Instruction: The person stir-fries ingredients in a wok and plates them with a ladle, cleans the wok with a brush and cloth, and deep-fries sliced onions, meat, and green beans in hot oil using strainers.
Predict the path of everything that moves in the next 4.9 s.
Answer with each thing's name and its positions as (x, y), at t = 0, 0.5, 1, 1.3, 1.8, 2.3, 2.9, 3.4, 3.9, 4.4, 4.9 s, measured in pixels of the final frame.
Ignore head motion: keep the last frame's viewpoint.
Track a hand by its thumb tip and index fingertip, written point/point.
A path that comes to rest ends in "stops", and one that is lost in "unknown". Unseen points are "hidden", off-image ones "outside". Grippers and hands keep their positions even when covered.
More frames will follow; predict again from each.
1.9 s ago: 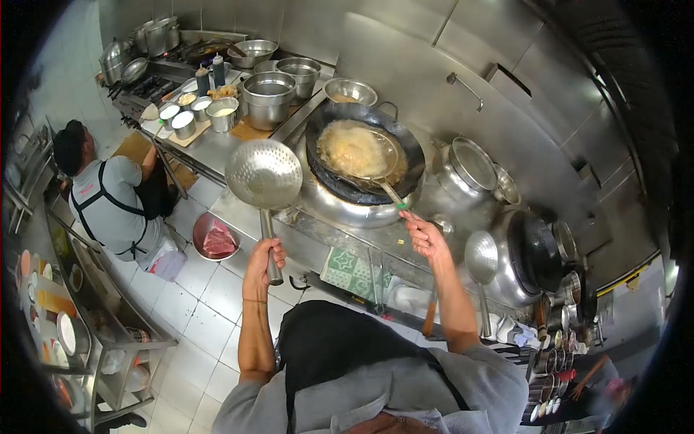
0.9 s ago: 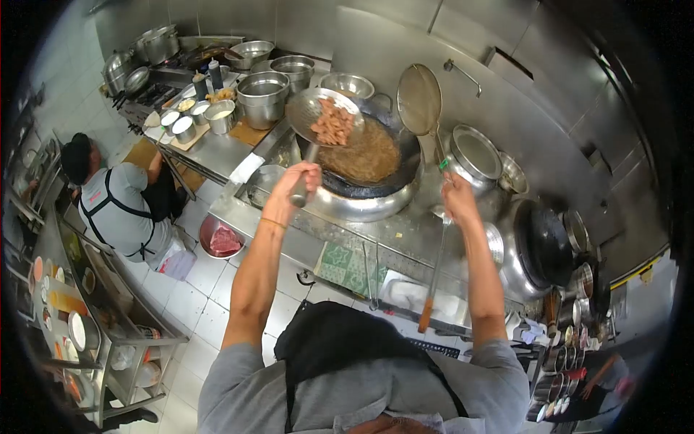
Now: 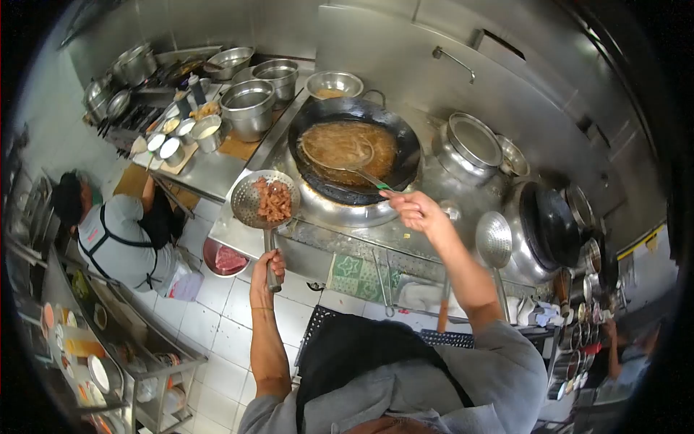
perforated steel skimmer: (265, 200) (266, 197) (275, 197) (282, 205) (262, 197) (443, 144) (602, 235) (604, 225) (567, 139) (233, 198) (266, 199)
mesh strainer with green handle: (337, 146) (368, 98) (476, 138) (513, 158) (454, 183) (453, 201) stops
fried meat pieces: (273, 200) (274, 196) (289, 193) (302, 198) (293, 199) (497, 167) (604, 244) (602, 262) hidden hidden hidden
left hand: (272, 251)/(276, 254) (254, 272)/(262, 271) (259, 270)/(262, 270) (278, 258)/(283, 261) (279, 263)/(277, 269) (446, 259)/(453, 253) (595, 256)/(594, 255) (587, 262)/(584, 255) (563, 235)/(556, 219) (320, 269)/(318, 273) (290, 253)/(297, 256)
right hand: (396, 199)/(386, 193) (413, 168)/(407, 162) (540, 145)/(543, 138) (523, 188)/(523, 187) (474, 276)/(480, 261) (481, 293)/(487, 282) (515, 339)/(515, 332) (518, 340)/(517, 335) (492, 339)/(487, 334) (445, 342)/(437, 336) (428, 341)/(419, 336)

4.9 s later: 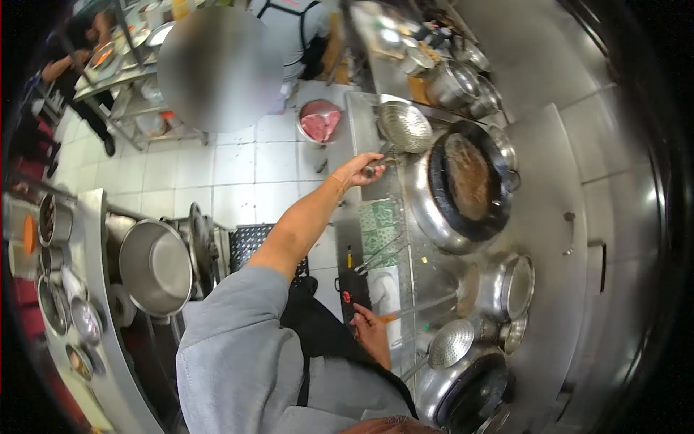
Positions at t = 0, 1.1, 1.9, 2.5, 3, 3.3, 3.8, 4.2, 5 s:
small steel bowl: (86, 321) (85, 328) (266, 318) (389, 280) (436, 150) (423, 124) (418, 109) (252, 128) (93, 352)
sliced red onions: (90, 323) (91, 322) (265, 299) (359, 268) (406, 143) (402, 140) (398, 135) stops
left hand: (381, 157)/(381, 164) (96, 329)/(98, 323) (258, 311)/(253, 286) (344, 280)/(343, 259) (387, 141)/(402, 120) (394, 118)/(420, 116) (385, 101)/(402, 87) (244, 146)/(238, 133) (106, 276)/(118, 273)
right hand: (356, 316)/(355, 306) (293, 317)/(291, 307) (275, 285)/(266, 276) (368, 262)/(361, 258) (437, 259)/(437, 251) (405, 292)/(402, 287) (389, 277)/(386, 272) (350, 271)/(343, 266) (334, 295)/(329, 289)

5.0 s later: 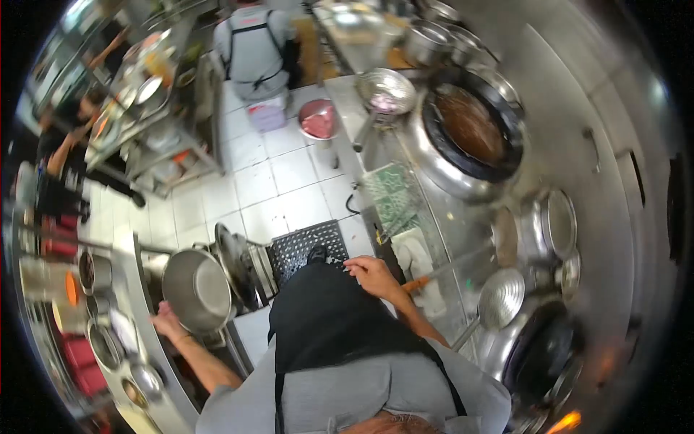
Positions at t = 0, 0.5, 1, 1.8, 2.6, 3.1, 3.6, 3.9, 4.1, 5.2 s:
perforated steel skimmer: (385, 92) (387, 93) (410, 54) (476, 116) stops
sliced red onions: (384, 103) (386, 105) (407, 67) (471, 120) stops
left hand: (150, 308)/(162, 303) (364, 129)/(366, 141) (386, 123)/(381, 125) (467, 153)/(464, 153) stops
right hand: (355, 268)/(349, 264) (429, 287)/(431, 280) (446, 320)/(456, 321) stops

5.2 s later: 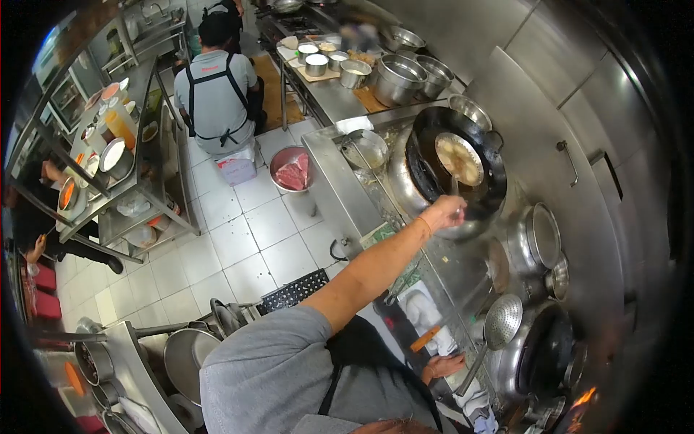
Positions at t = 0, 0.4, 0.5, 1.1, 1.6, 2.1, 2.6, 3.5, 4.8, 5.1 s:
perforated steel skimmer: (459, 158) (472, 163) (479, 167) (504, 180) (526, 200) (550, 195) (554, 176) (527, 172) (544, 175) (485, 98)
steel ladle with wooden handle: (490, 268) (490, 268) (490, 268) (496, 263) (524, 228) (563, 140) (515, 117) (479, 148) (544, 223) (549, 254)
sliced red onions: (460, 162) (462, 163) (465, 166) (469, 167) (484, 187) (506, 182) (509, 161) (487, 163) (550, 231) (552, 259)
left hand: (466, 204)/(463, 205) (460, 200)/(458, 203) (460, 201)/(459, 202) (460, 201)/(455, 201) (463, 225)/(459, 225) (480, 224)/(475, 223) (487, 208)/(481, 207) (470, 211)/(467, 211) (454, 214)/(449, 213) (390, 143)/(378, 133)
right hand: (454, 356)/(465, 353) (463, 356)/(472, 355) (470, 349)/(478, 347) (459, 327)/(461, 327) (489, 333)/(487, 327) (524, 266)/(534, 257) (508, 233)/(515, 225) (491, 231)/(495, 224) (534, 305)/(529, 295) (521, 334)/(521, 322)

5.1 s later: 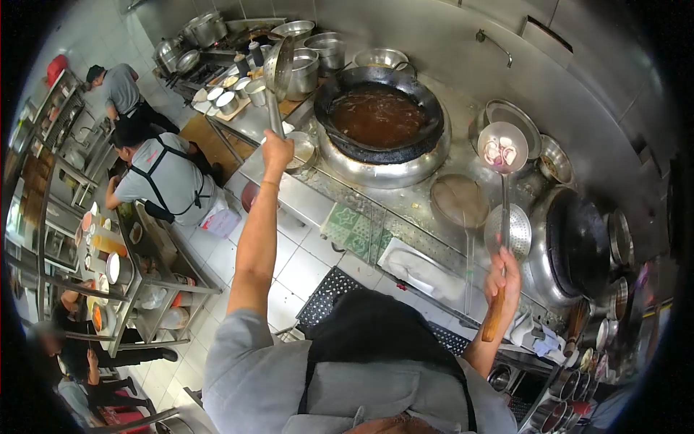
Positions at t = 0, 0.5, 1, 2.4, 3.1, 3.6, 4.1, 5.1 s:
perforated steel skimmer: (279, 68) (306, 107) (293, 145) stops
steel ladle with wooden handle: (502, 148) (494, 163) (448, 178) (241, 350) (239, 432) outside (235, 388) (423, 184)
sliced red onions: (500, 153) (477, 165) (437, 179) outside outside outside hidden hidden
left hand: (290, 139)/(277, 137) (292, 160)/(284, 158) (272, 197)/(280, 201) outside outside outside outside (333, 420)/(334, 412)
right hand: (507, 249)/(501, 236) (491, 255)/(486, 244) (465, 278)/(459, 266) outside outside outside outside (431, 310)/(439, 294)

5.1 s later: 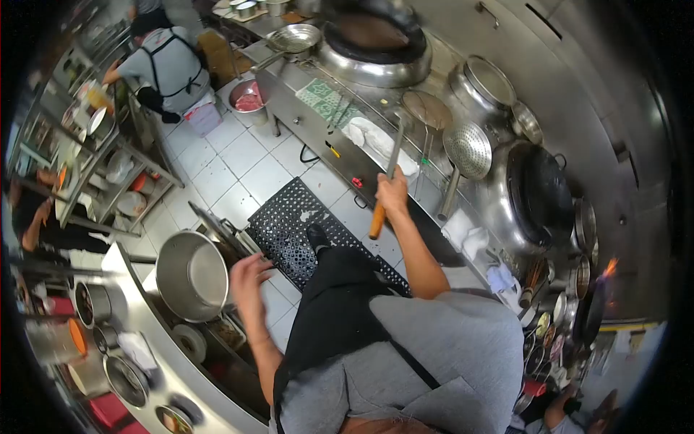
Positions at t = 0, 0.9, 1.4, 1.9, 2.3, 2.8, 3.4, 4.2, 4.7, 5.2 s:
mesh strainer with green handle: (427, 110) (429, 84) hidden hidden hidden hidden (439, 94) stops
steel ladle with wooden handle: (399, 113) (401, 112) hidden hidden hidden hidden (421, 116) stops
steel bowl of pork and green beans: (175, 421) (175, 421) (175, 421) (172, 416) (171, 412) (127, 316) (152, 158) (248, 68) (278, 62) (280, 47)
left hand: (253, 264)/(256, 257) (351, 162)/(352, 162) (232, 216)/(238, 216) (181, 405)/(183, 412) (184, 409)/(187, 413) (148, 334)/(150, 333) (151, 178)/(151, 175) (223, 77)/(228, 73) (255, 72)/(252, 70) (258, 63)/(260, 61)
right hand: (381, 174)/(392, 164) (410, 120)/(422, 120) (359, 95)/(375, 86) (275, 178)/(277, 171) (308, 175)/(315, 174) (332, 169)/(334, 170) (325, 186)/(329, 187) (341, 175)/(341, 175) (329, 172)/(334, 177) (323, 182)/(328, 187)

